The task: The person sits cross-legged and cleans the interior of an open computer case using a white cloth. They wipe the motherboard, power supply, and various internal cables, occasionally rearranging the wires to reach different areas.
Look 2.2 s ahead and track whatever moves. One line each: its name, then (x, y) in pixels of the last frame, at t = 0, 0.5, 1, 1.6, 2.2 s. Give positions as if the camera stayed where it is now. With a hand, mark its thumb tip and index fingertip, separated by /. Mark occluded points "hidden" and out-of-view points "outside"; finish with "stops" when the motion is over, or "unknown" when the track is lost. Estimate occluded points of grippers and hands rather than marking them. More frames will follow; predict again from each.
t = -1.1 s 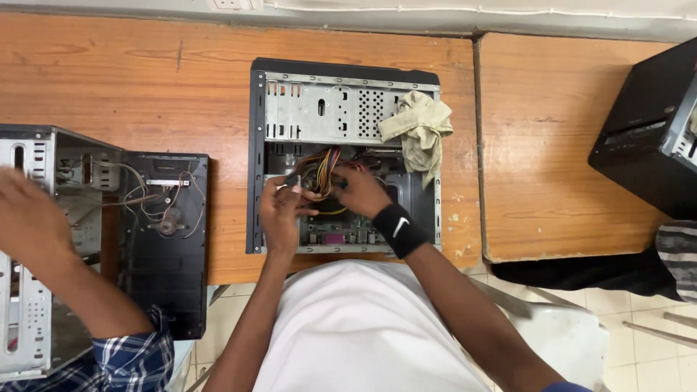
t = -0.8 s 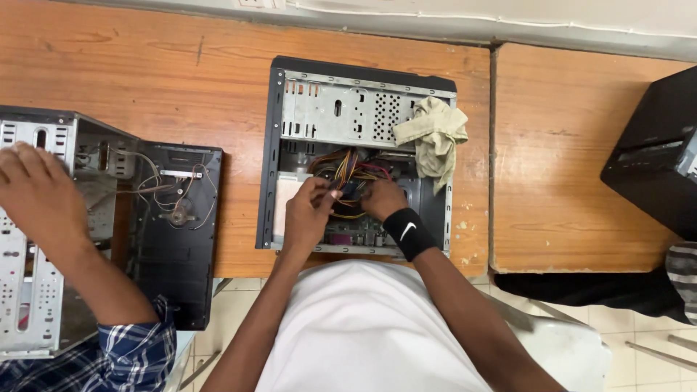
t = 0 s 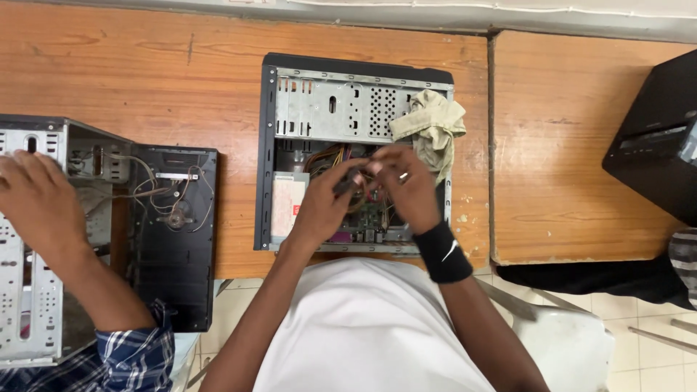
bundle of multicolored computer cables: (351, 175) (328, 174) (335, 175) (341, 170) (340, 171)
left hand: (359, 186)/(364, 162) (282, 171)/(294, 173) (334, 191)/(317, 197) (373, 192)/(365, 183) (341, 174)/(345, 161)
right hand: (373, 172)/(371, 160) (396, 195)/(384, 178) (357, 195)/(360, 191) (376, 185)/(370, 184) (394, 172)/(383, 177)

